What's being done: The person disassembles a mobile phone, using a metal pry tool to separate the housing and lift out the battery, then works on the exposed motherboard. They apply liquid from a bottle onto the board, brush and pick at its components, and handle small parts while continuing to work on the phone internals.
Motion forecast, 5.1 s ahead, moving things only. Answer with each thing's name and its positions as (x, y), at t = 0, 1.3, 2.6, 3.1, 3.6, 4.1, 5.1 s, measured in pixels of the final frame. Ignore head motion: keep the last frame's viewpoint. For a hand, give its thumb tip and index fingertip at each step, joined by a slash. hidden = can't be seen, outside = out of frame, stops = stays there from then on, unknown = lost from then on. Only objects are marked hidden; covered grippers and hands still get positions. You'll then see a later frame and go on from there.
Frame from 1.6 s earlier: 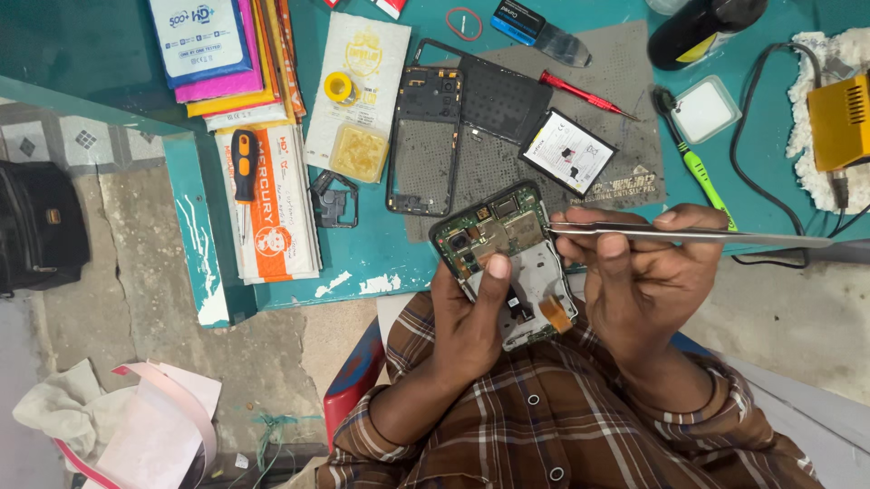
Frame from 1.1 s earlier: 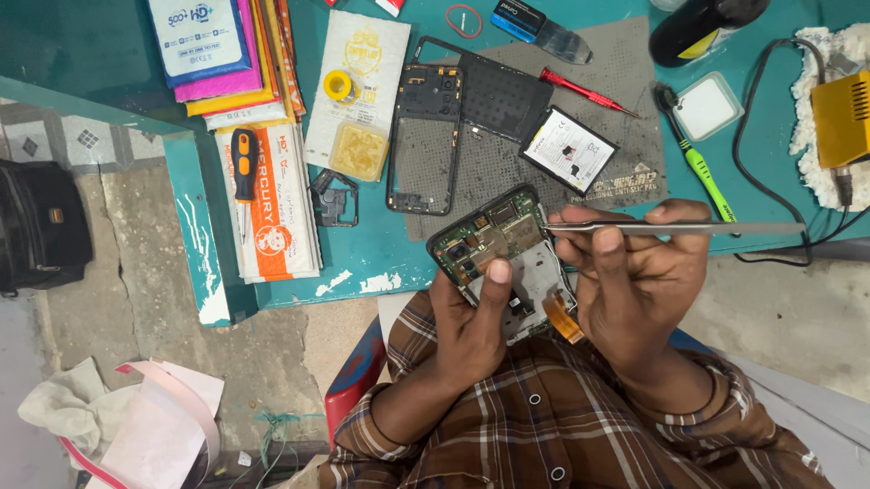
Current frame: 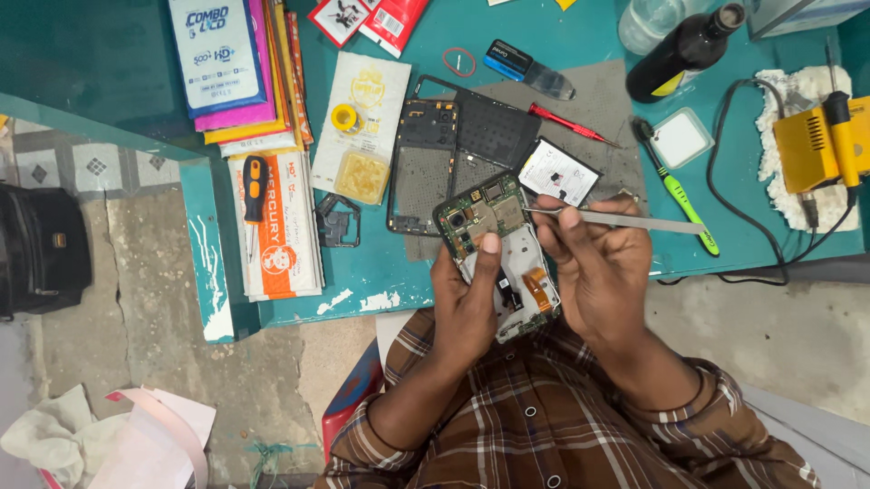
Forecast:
long metal tweezers: (618, 220) (619, 220) (621, 221) (631, 220) (613, 204) (665, 199) (571, 284)
orange flex cable: (537, 288) (533, 287) (528, 290) (527, 296) (521, 302) (520, 296) (530, 305)
left hand: (490, 239)/(502, 229) (486, 233)/(495, 217) (482, 234)/(491, 220) (487, 236)/(495, 224) (483, 231)/(490, 216) (478, 233)/(485, 218) (491, 243)/(498, 226)
right hand: (573, 216)/(587, 203) (572, 218)/(598, 200) (571, 219)/(597, 204) (571, 218)/(603, 206) (578, 210)/(591, 198) (616, 213)/(624, 202) (542, 236)/(551, 220)

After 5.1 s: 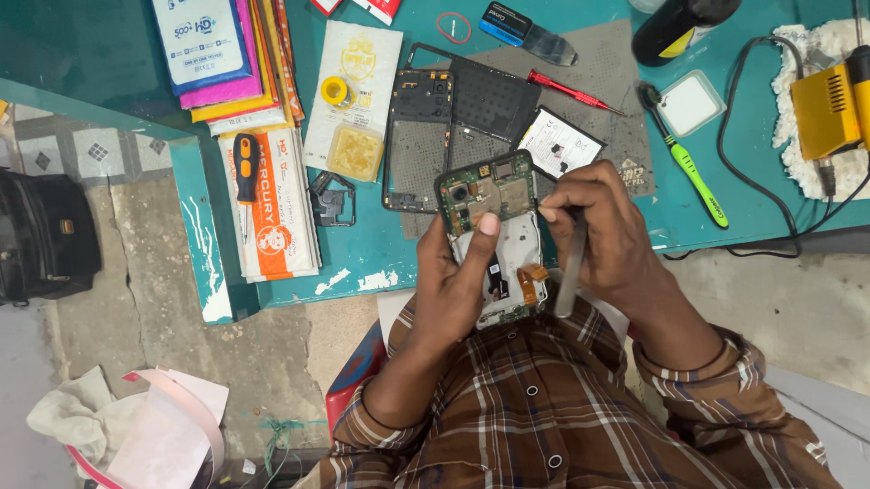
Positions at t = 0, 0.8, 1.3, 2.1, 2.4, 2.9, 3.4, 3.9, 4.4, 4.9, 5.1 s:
long metal tweezers: (572, 261) (661, 161) (669, 207) (669, 206) (672, 197) (666, 186) (639, 192) (612, 194) (636, 187) (756, 155) (640, 202)
left hand: (490, 219)/(498, 202) (479, 222)/(490, 205) (481, 224)/(492, 210) (495, 232)/(503, 214) (498, 233)/(508, 214) (504, 236)/(510, 215) (495, 229)/(502, 210) (489, 224)/(497, 209) (483, 235)/(482, 204) (504, 229)/(494, 193) (508, 232)/(498, 196)
right hand: (543, 211)/(552, 195) (663, 169)/(657, 149) (615, 214)/(665, 196) (607, 213)/(660, 197) (612, 210)/(660, 186) (607, 208)/(654, 169) (602, 204)/(639, 173) (592, 206)/(611, 176) (629, 197)/(641, 175) (687, 191)/(686, 192) (576, 217)/(612, 193)

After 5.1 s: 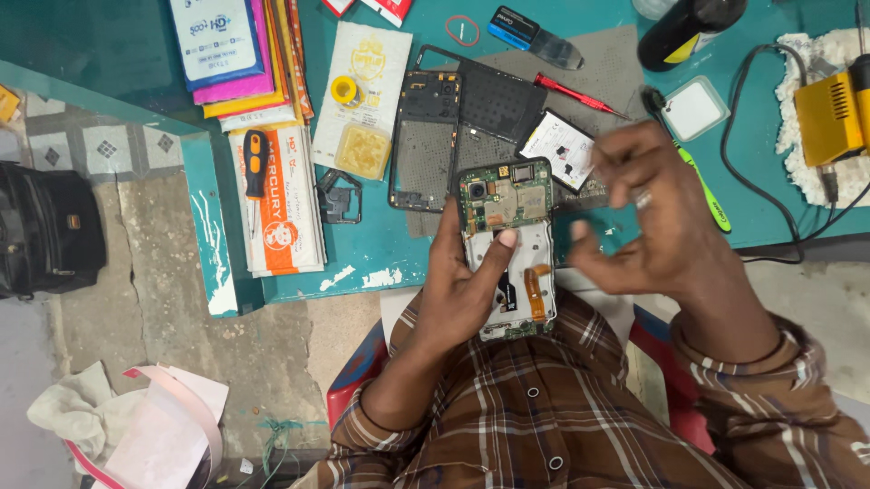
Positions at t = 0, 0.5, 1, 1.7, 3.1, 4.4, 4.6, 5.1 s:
opened phone chassis: (507, 249) (512, 255) (512, 254) (465, 265) (462, 222) (475, 186) stops
long metal tweezers: (643, 204) (569, 244) (589, 239) (636, 133) (600, 162) (594, 218) (600, 220) (605, 212)
green phone motherboard: (506, 196) (509, 201) (527, 191) (552, 124) (494, 154) stops
white phone battery: (561, 149) (561, 149) (561, 149) (561, 149) (562, 148) (571, 125) stops
orange flex cable: (536, 292) (532, 296) (534, 293) (490, 289) (491, 224) (517, 216) (523, 221) (513, 213)
left hand: (512, 232)/(503, 197) (518, 238)/(511, 202) (519, 234)/(512, 201) (461, 249)/(451, 209) (448, 229)/(431, 183) (504, 245)/(398, 170) (507, 242)/(402, 165) (501, 244)/(407, 158)
right hand: (580, 219)/(616, 194) (541, 244)/(587, 213) (545, 247)/(602, 208) (565, 156)/(618, 130) (562, 189)/(603, 164) (546, 248)/(575, 241) stops

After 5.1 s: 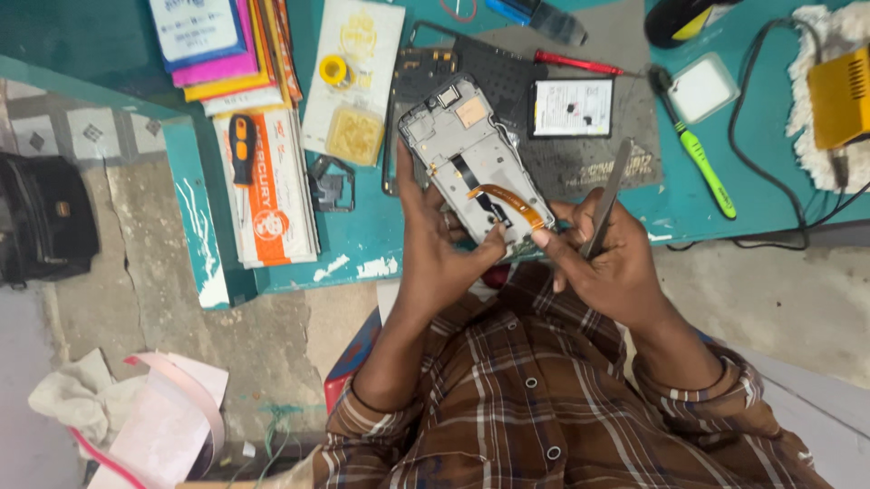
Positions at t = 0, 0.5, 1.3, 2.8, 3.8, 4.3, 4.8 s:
opened phone chassis: (476, 166) (457, 175) (451, 177) (448, 176) (413, 181) (436, 187) (438, 187)
long metal tweezers: (606, 198) (615, 191) (590, 140) (599, 151) (599, 149) (590, 152) (670, 146)
orange flex cable: (511, 200) (492, 190) (489, 189) (493, 186) hidden hidden hidden
left hand: (499, 231)/(402, 143) (485, 212)/(476, 141) (479, 219)/(471, 151) (466, 201)/(457, 159) (443, 221)/(438, 151) (472, 240)/(457, 156) (510, 269)/(464, 164)
right hand: (546, 237)/(581, 228) (596, 201)/(587, 210) (596, 164)/(607, 138) (518, 214)/(524, 203) (621, 179)/(623, 152) (608, 196)/(608, 170) (637, 178)/(657, 138)

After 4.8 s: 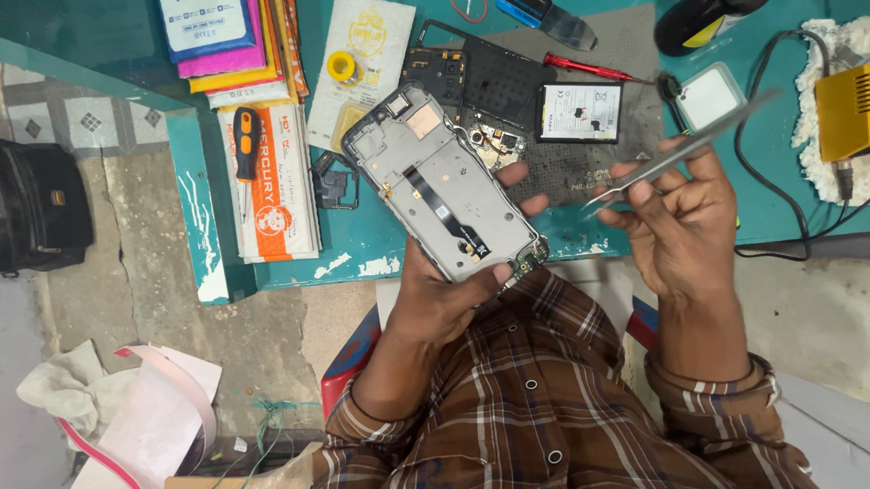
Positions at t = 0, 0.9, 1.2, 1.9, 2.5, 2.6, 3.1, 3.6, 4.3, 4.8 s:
opened phone chassis: (443, 187) (433, 186) (434, 187) (435, 183) (421, 188) (419, 190) (422, 185) (441, 170) (429, 177) (420, 181)
long metal tweezers: (676, 153) (668, 203) (672, 208) (636, 184) (645, 190) (659, 194) (631, 181) (614, 131) (661, 108) (718, 150)
thin white antenna wire: (498, 186) (493, 185) (492, 183) (494, 180) (485, 183) (486, 186) (494, 184) (510, 135) (519, 121) (513, 119)
left hand: (513, 272)/(470, 165) (512, 265)/(485, 175) (514, 261)/(483, 173) (514, 257)/(489, 178) (513, 253)/(474, 177) (510, 252)/(472, 178) (511, 250)/(476, 174) (503, 232)/(470, 145) (493, 244)/(454, 154) (477, 250)/(451, 158)
right hand: (641, 184)/(662, 144) (625, 218)/(658, 185) (617, 215)/(656, 198) (605, 205)/(619, 170) (620, 208)/(645, 168) (613, 211)/(651, 176) (603, 201)/(628, 164) (595, 141)/(609, 118) (609, 116)/(647, 95) (664, 148)/(680, 137)

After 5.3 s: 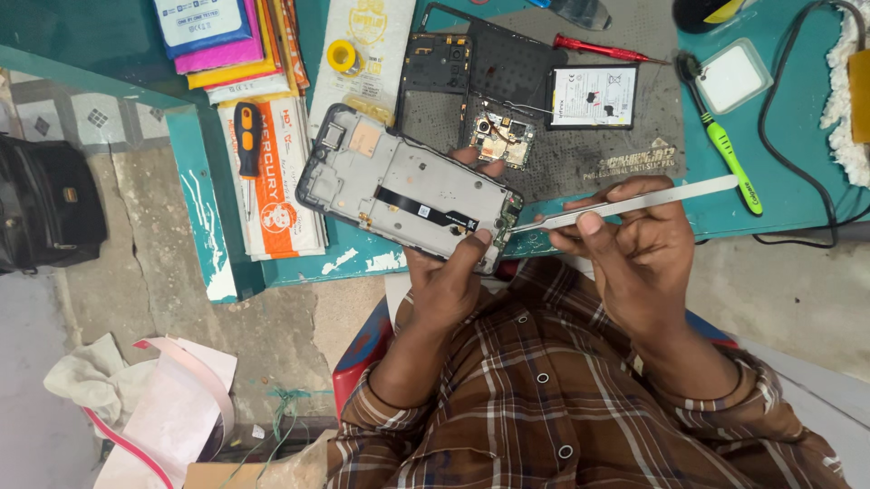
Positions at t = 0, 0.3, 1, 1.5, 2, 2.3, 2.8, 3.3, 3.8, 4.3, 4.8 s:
opened phone chassis: (408, 187) (405, 192) (399, 207) (400, 205) (401, 196) (405, 193) (407, 183) (415, 170) (434, 161) (446, 165) (452, 169)
long metal tweezers: (625, 206) (620, 205) (593, 206) (570, 206) (565, 204) (561, 203) (593, 188) (597, 187) (600, 184) (609, 179) (626, 168)
left hand: (486, 237)/(457, 174) (488, 236)/(463, 200) (482, 239)/(488, 231) (484, 236)/(487, 231) (487, 230)/(495, 231) (494, 237)/(452, 179) (503, 216)/(455, 155) (512, 209)/(467, 148) (512, 220)/(480, 147) (526, 226)/(501, 157) (525, 232)/(502, 159)
right hand: (591, 216)/(611, 191) (587, 216)/(607, 191) (574, 215)/(581, 191) (565, 212)/(568, 192) (569, 206)/(569, 191) (572, 204)/(572, 187) (581, 193)/(583, 178) (584, 191)/(591, 175) (587, 190)/(599, 174) (601, 183)/(610, 165) (614, 169)/(624, 158)

